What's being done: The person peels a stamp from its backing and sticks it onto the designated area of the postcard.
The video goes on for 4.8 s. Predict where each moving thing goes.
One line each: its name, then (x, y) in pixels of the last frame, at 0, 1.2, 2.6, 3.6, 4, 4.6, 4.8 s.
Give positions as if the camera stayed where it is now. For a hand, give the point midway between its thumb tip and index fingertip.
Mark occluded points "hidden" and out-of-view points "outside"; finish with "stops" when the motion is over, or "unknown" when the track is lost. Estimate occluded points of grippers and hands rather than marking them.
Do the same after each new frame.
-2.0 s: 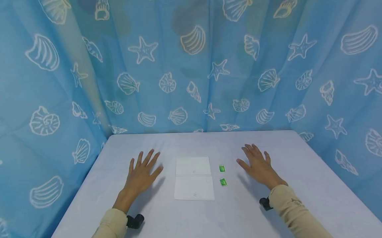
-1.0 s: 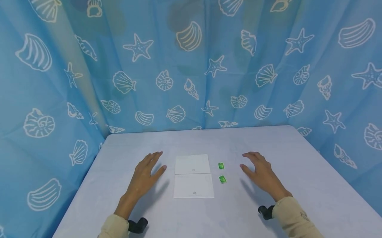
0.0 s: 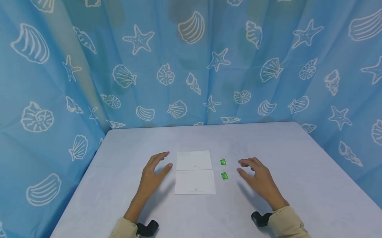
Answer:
left hand: (175, 157) (177, 160) (179, 163) (179, 163) (180, 164) (184, 166) (187, 168)
right hand: (239, 164) (229, 169) (228, 173) (232, 170) stops

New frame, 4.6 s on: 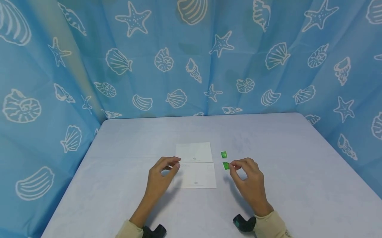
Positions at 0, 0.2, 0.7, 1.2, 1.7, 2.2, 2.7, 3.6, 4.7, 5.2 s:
small green postage stamp: (226, 166) (225, 166) (224, 165) (221, 165) (218, 167) (213, 170) (210, 172) (206, 175) stops
left hand: (184, 160) (187, 162) (190, 163) (195, 165) (200, 168) (203, 170) (206, 171) (208, 172) (206, 175) (207, 176)
right hand: (232, 164) (232, 164) (230, 163) (228, 163) (225, 164) (220, 167) (216, 169) (211, 174) stops

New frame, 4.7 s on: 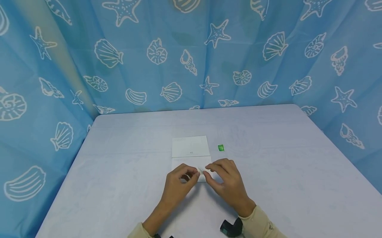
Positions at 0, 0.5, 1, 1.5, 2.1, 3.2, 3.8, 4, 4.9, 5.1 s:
small white stamp backing paper: hidden hidden (206, 169) (213, 164) (220, 165) (225, 163) hidden hidden hidden hidden
right hand: (208, 167) (207, 170) (211, 167) (218, 163) (225, 162) (231, 162) (217, 165) (212, 167) (208, 171) (208, 171)

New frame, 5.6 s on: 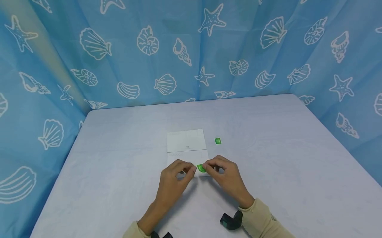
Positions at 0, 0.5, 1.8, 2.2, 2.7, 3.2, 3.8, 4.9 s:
small green postage stamp: (201, 168) (199, 169) (202, 163) (204, 162) (205, 160) (207, 156) (208, 149) (206, 139)
left hand: (199, 167) (198, 169) (176, 148) (174, 144) (174, 141) (174, 143) stops
right hand: (206, 165) (204, 166) (208, 162) (210, 160) (211, 159) (213, 155) (213, 148) (211, 139)

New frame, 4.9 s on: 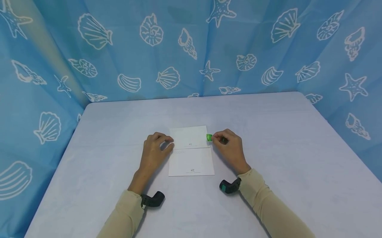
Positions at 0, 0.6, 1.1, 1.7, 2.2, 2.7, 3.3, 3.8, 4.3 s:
small green postage stamp: (209, 138) (208, 133) (206, 131) (205, 129) stops
right hand: (215, 137) (214, 133) (212, 131) (211, 129) stops

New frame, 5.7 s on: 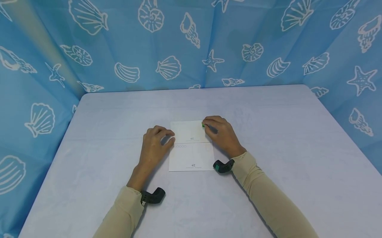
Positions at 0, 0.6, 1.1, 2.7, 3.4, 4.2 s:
right hand: (207, 124) (205, 126) (205, 127) (207, 124) (206, 127) (212, 117)

